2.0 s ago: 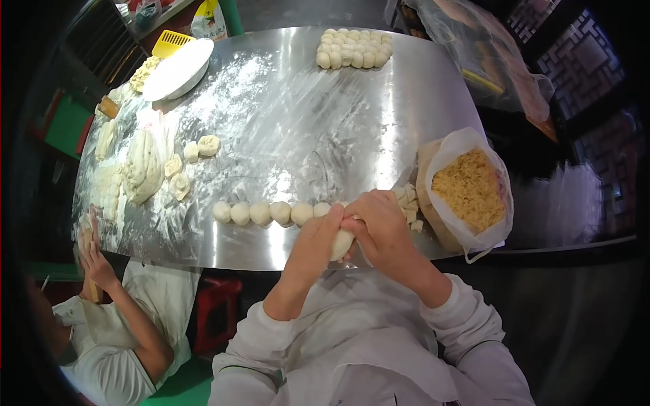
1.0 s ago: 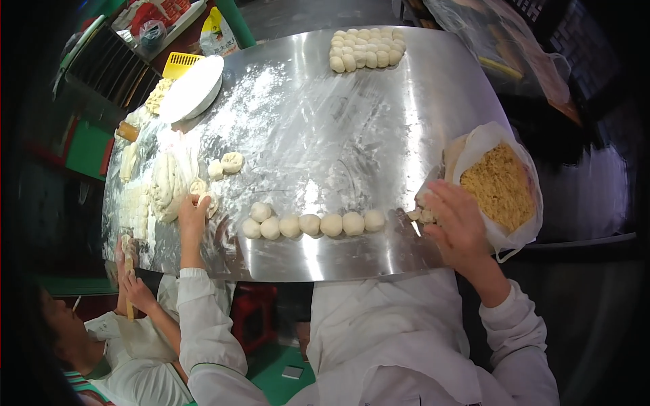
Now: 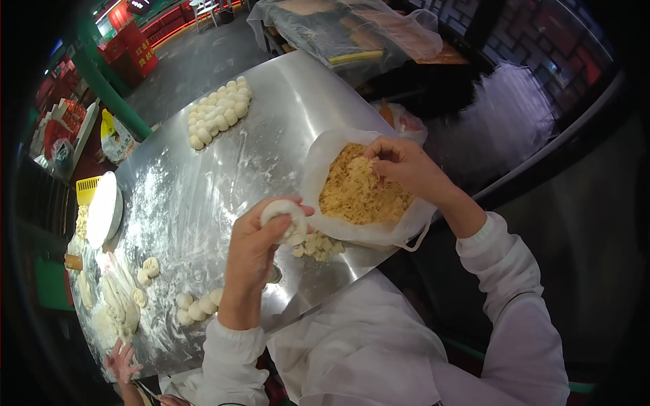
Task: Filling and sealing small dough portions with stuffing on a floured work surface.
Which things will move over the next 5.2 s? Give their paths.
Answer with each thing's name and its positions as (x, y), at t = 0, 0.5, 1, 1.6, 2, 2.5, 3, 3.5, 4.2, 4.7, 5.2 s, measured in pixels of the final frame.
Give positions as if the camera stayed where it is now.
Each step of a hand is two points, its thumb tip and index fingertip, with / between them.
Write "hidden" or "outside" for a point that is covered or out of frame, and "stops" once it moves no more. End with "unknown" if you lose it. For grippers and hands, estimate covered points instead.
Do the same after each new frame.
white dough portion: (283, 219) (352, 177) (344, 187) (354, 193) (346, 202) (343, 205) (291, 235) (253, 297) (190, 296) stops
white dough portion: (151, 267) (151, 267) (151, 267) (151, 267) (151, 267) (151, 267) (151, 267) (151, 267) (151, 267) (153, 268) (219, 220)
left hand: (283, 215)/(291, 198) (358, 173)/(363, 167) (343, 189)/(348, 174) (346, 195)/(356, 183) (330, 192)/(348, 187) (314, 193)/(347, 200) (275, 228)/(305, 197) (243, 246)/(283, 253) (201, 285)/(193, 277) (156, 270)/(147, 257) (215, 213)/(218, 206)
right hand: (371, 168)/(366, 165) (364, 186)/(357, 168) (377, 179)/(374, 168) (345, 195)/(339, 175) (340, 202)/(332, 184) (328, 201)/(339, 195) (298, 199)/(280, 169) (262, 277)/(264, 269) (313, 257)/(306, 250) (323, 250)/(329, 248) (366, 198)/(357, 182)

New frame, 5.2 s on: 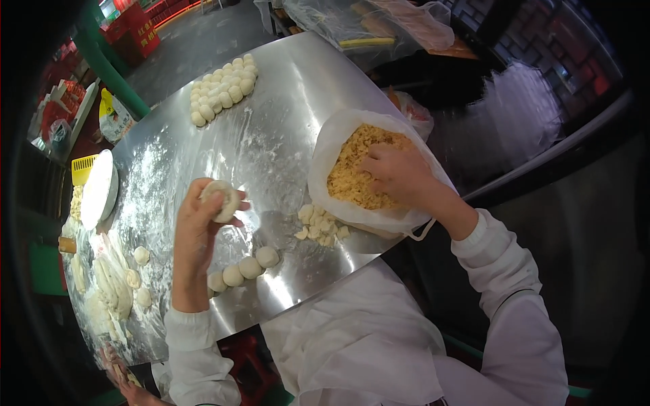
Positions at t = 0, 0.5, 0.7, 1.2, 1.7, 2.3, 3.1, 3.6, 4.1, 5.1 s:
white dough portion: (219, 200) (367, 168) (360, 164) (337, 170) (363, 182) (312, 215) (287, 230) (250, 263) (257, 289) (198, 272)
left hand: (216, 192)/(219, 185) (369, 161)/(377, 160) (367, 158)/(373, 154) (341, 163)/(347, 156) (355, 180)/(365, 166) (299, 200)/(326, 194) (267, 221)/(306, 221) (234, 254)/(256, 204) (226, 243)/(274, 240) (140, 322)/(138, 312)
right hand: (373, 183)/(365, 166) (378, 175)/(375, 161) (378, 170)/(373, 155) (377, 168)/(372, 149) (356, 188)/(350, 161) (323, 208)/(314, 195) (285, 229)/(298, 217) (249, 226)/(237, 178) (254, 281)/(255, 269) (203, 274)/(197, 258)

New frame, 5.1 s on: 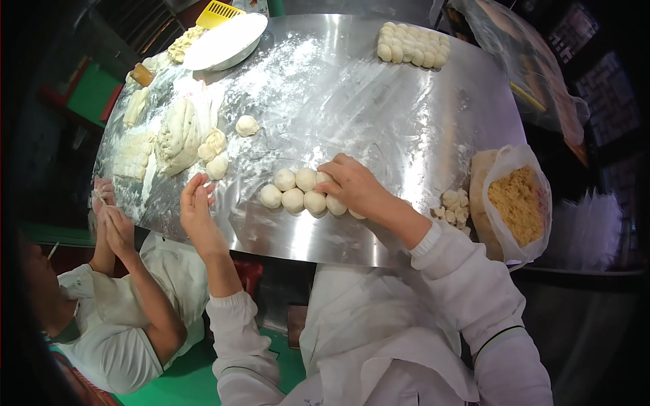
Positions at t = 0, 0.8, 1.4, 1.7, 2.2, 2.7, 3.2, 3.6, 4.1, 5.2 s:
white dough portion: (216, 166) (258, 150) (514, 190) (516, 190) (517, 184) (535, 203) (522, 202) (526, 205) (513, 199) (361, 158)
left hand: (203, 185)/(205, 173) (255, 144)/(258, 137) (527, 193)/(521, 186) (524, 196)/(524, 185) (518, 188)/(524, 175) (533, 196)/(535, 196) (522, 188)/(526, 197) (525, 188)/(527, 210) (489, 167)/(501, 162) (371, 163)/(363, 151)
right hand: (324, 184)/(325, 166) (494, 203)/(501, 185) (526, 206)/(524, 192) (529, 201)/(532, 191) (519, 211)/(533, 187) (534, 203)/(537, 184) (517, 204)/(523, 192) (515, 200)/(523, 193) (521, 185)/(518, 153) (433, 214)/(438, 201)

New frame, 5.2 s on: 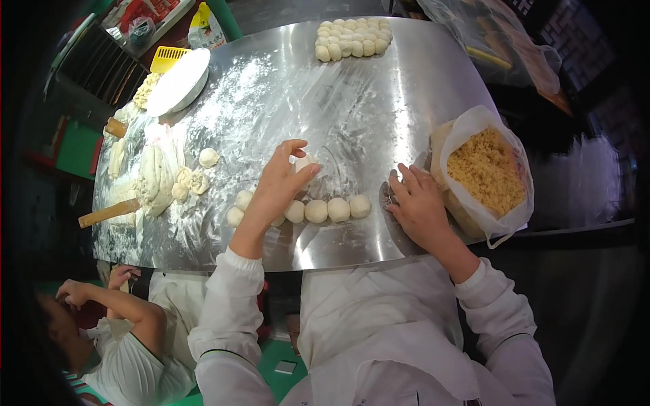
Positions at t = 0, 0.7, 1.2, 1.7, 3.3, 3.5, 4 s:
white dough portion: (304, 165) (308, 191) stops
white dough portion: (208, 157) (209, 163) (378, 134) (490, 168) (470, 189) (458, 179) (415, 194)
left hand: (316, 167)/(310, 157) (206, 171)/(202, 155) (353, 124)/(369, 124) (495, 165)/(494, 168) (464, 172)/(478, 181) (450, 170)/(469, 186) (382, 166)/(413, 148)
right hand: (398, 201)/(400, 187) (422, 208)/(424, 195) (474, 181)/(469, 162) (490, 174)/(492, 161) (461, 182)/(465, 165) (449, 181)/(461, 171) (430, 175)/(414, 125)

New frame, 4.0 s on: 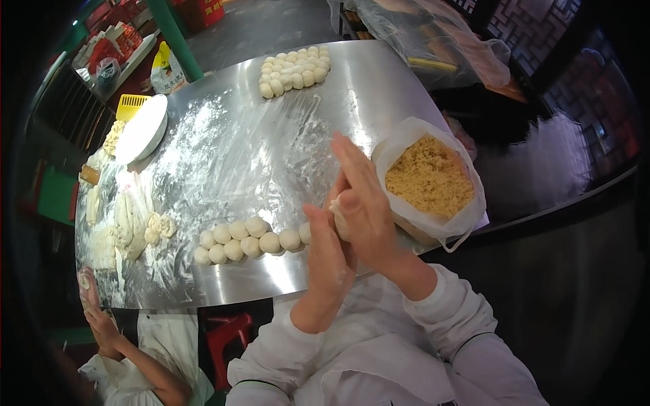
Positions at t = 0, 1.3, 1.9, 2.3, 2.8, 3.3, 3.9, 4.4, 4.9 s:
white dough portion: (339, 217) (274, 216) (276, 222) stops
white dough portion: hidden (157, 223) (157, 223) (158, 227) (155, 214) (412, 169) (432, 164) (429, 172) (398, 193)
left hand: (307, 197)/(342, 173) (269, 197)/(285, 192) (201, 201)/(199, 184) (161, 233)/(152, 223) (149, 203)/(153, 205) (400, 164)/(400, 165) (424, 168)/(426, 160) (412, 171)/(421, 165) (395, 196)/(403, 199)
right hand: (341, 199)/(330, 153) (359, 227)/(364, 225) (367, 226)/(372, 223) (401, 208)/(402, 195) (435, 183)/(436, 170) (435, 183)/(435, 168) (436, 184)/(439, 169) (412, 194)/(421, 159) (394, 192)/(396, 177)

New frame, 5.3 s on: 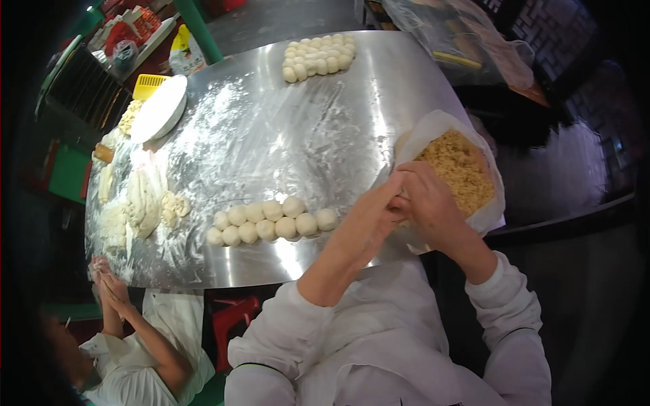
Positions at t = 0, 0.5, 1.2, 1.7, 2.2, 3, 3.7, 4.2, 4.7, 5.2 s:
white dough portion: (403, 197) (393, 196) (349, 234) (303, 190) (317, 204) stops
white dough portion: hidden hidden (186, 203) (186, 203) (186, 203) (225, 175) (475, 167) (454, 162) (468, 165) (417, 197)
left hand: (393, 178)/(416, 186) (356, 180)/(384, 191) (336, 191)/(366, 202) (301, 173)/(320, 171) (280, 191)/(281, 176) (216, 168)/(220, 162) (460, 163)/(462, 162) (427, 168)/(437, 154) (431, 156)/(444, 154) (401, 197)/(413, 195)
right hand: (396, 195)/(402, 182) (383, 209)/(393, 192) (351, 218)/(350, 203) (381, 214)/(376, 203) (377, 219)/(374, 196) (445, 161)/(445, 152) (459, 170)/(460, 159) (463, 171)/(462, 154) (449, 186)/(456, 148) (406, 202)/(401, 182)

